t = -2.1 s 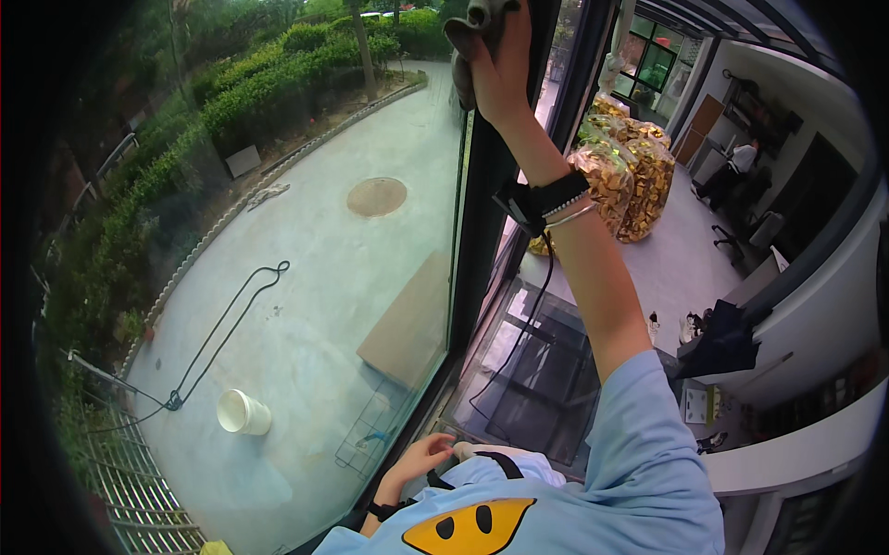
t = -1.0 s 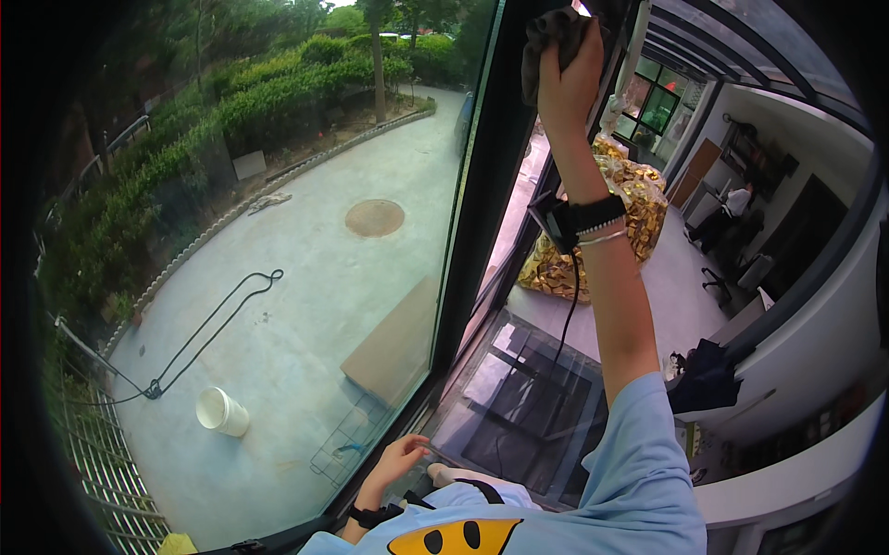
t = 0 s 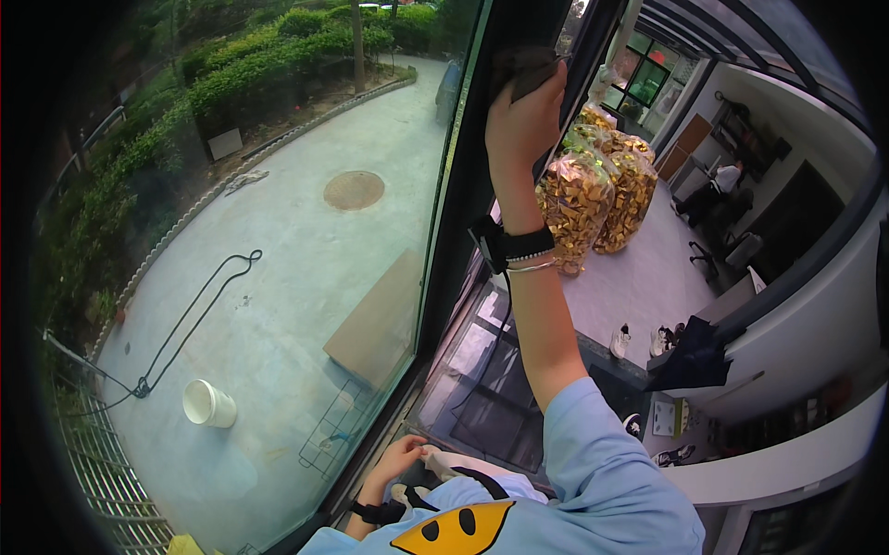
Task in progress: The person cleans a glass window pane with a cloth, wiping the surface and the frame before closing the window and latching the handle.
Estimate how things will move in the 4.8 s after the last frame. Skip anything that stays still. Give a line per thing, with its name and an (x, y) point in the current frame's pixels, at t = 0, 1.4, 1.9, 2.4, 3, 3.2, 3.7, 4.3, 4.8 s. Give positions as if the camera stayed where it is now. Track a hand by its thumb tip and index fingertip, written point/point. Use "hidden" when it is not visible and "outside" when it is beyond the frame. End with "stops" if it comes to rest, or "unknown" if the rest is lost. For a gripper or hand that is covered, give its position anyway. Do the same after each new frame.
gray cleaning cloth: (525, 72) (445, 300) (459, 272) (523, 46) (537, 12) (541, 1) (478, 167) (444, 294) (471, 182)
left hand: (421, 449)/(424, 442) (455, 524)/(460, 521) (485, 492)/(483, 490) (490, 472)/(485, 466) (497, 467)/(490, 463) (497, 471)/(494, 466) (499, 480)/(496, 475) (497, 477)/(493, 475) (496, 465)/(486, 462)
right hand: (509, 82)/(562, 61) (440, 307)/(462, 280) (455, 273)/(472, 240) (515, 46)/(539, 29) outside outside (469, 177)/(497, 150) (440, 300)/(454, 277) (463, 186)/(490, 152)

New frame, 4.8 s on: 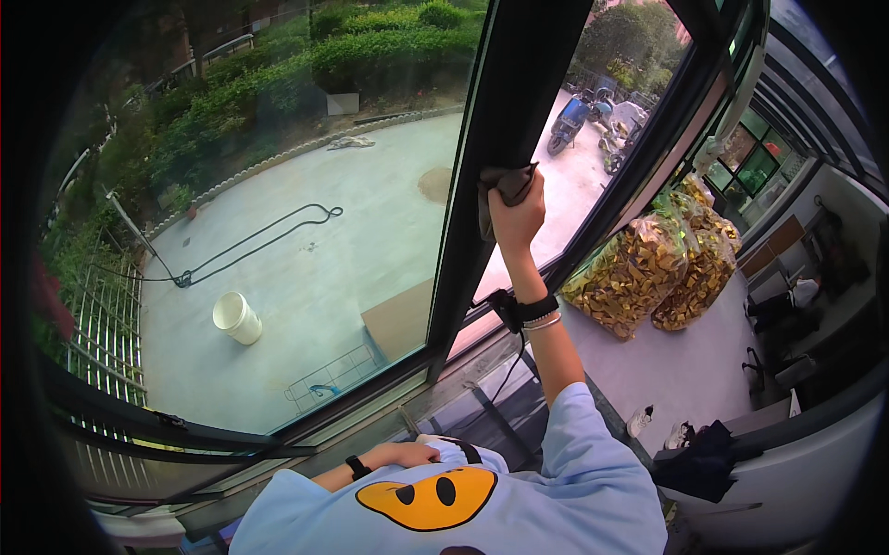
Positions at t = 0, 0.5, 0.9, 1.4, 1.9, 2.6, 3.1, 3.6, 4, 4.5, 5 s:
gray cleaning cloth: (503, 189) (577, 3) outside outside (492, 230) (492, 221) (570, 28) outside outside (577, 30) (539, 159)
left hand: (440, 471)/(436, 465) (443, 471)/(439, 465) (423, 481)/(438, 468) (436, 470)/(444, 467) (432, 468)/(440, 464) (410, 383)/(412, 377) (462, 402)/(472, 390) (470, 411)/(475, 399) (469, 428)/(476, 416) (447, 443)/(453, 428) (421, 457)/(428, 449)
right hand: (494, 190)/(528, 166) outside unknown

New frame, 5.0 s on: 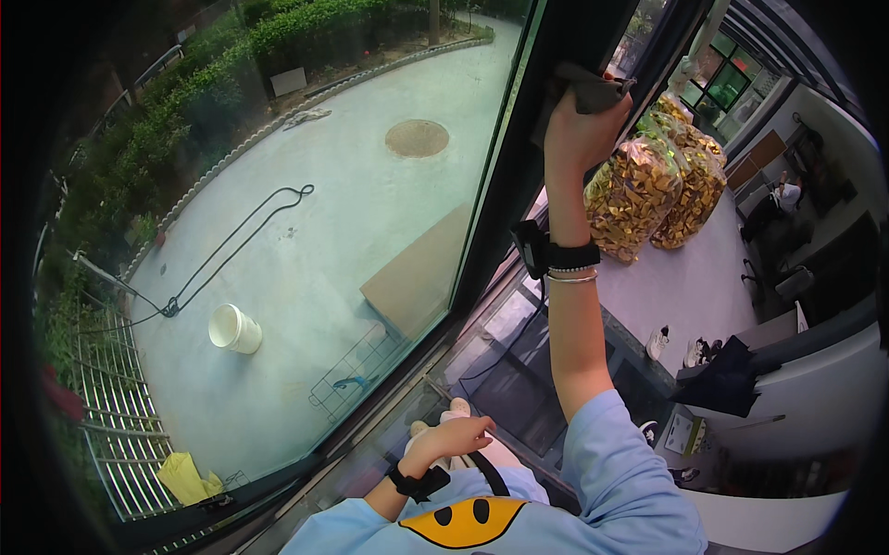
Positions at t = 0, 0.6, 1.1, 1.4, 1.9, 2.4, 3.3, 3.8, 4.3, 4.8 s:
gray cleaning cloth: (586, 94) (505, 257) (486, 286) (475, 303) (471, 330) (456, 333) (417, 387) (374, 429) (348, 455) (384, 417)
left hand: (490, 441)/(493, 429) (475, 431)/(476, 422) (478, 422)/(478, 414) (466, 393)/(466, 386) (457, 403)/(457, 397) (448, 395)/(448, 388) (421, 446)/(422, 438) (378, 488)/(379, 482) (363, 500)/(365, 496) (373, 492)/(372, 486)
right hand: (569, 87)/(612, 85) (492, 248)/(516, 242) (474, 279)/(497, 270) (466, 299)/(486, 287) (469, 331)/(480, 320) (453, 339)/(451, 320) (402, 392)/(398, 376) (362, 436)/(353, 420) (337, 465)/(326, 451) (381, 420)/(371, 405)

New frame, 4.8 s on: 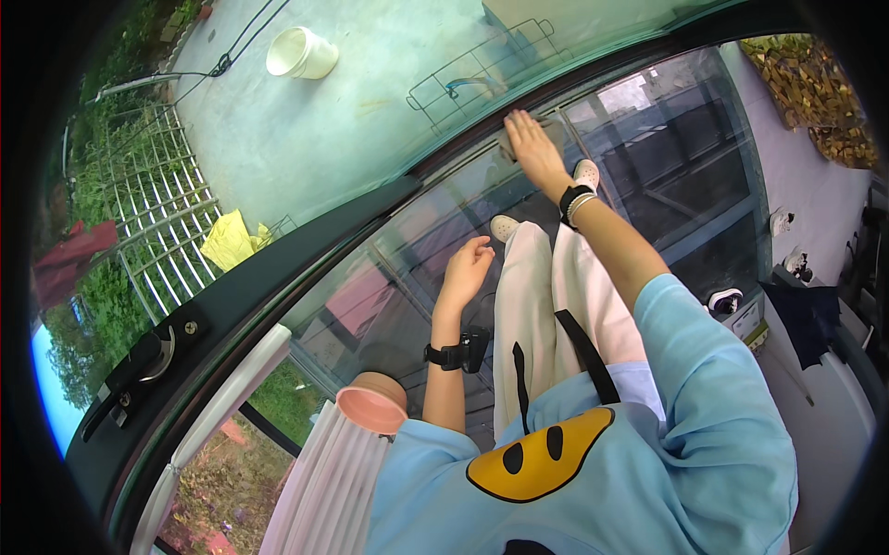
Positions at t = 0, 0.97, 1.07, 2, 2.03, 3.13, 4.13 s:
gray cleaning cloth: (525, 137) (513, 144) (529, 137) (663, 66) (663, 66) (650, 74) (610, 170)
left hand: (488, 250)/(486, 239) (527, 226)/(523, 216) (550, 221)/(547, 212) (545, 165)/(526, 143) (536, 161)/(513, 137) (519, 159)/(475, 142) (590, 159)/(584, 151)
right hand: (520, 142)/(510, 117) (503, 157)/(488, 128) (517, 146)/(505, 117) (653, 66)/(655, 44) (651, 66)/(654, 44) (644, 81)/(651, 49) (632, 156)/(612, 151)

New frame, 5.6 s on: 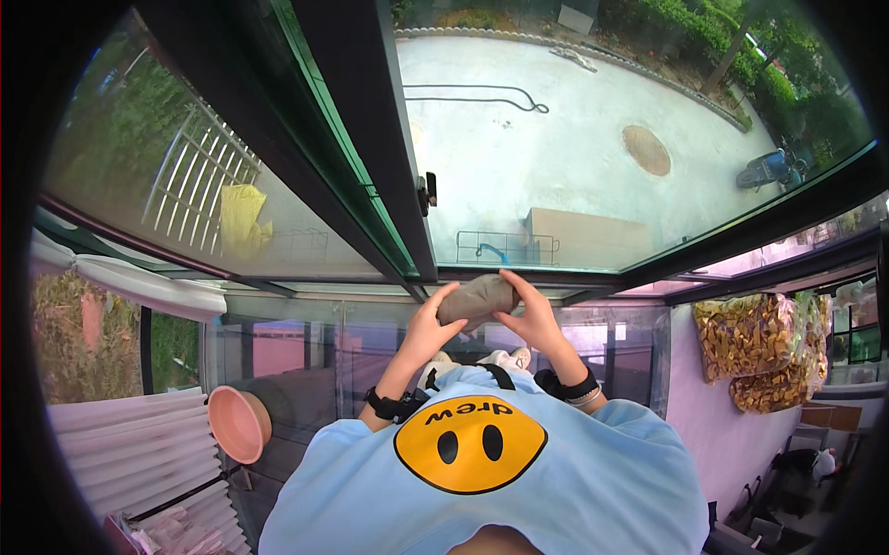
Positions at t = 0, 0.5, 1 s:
gray cleaning cloth: (476, 300) (480, 356) (468, 357)
left hand: (463, 324)/(456, 283) (457, 330)/(456, 318) (461, 340)/(467, 326)
right hand: (498, 314)/(502, 272) (523, 323)/(505, 352) (447, 354)/(429, 336)

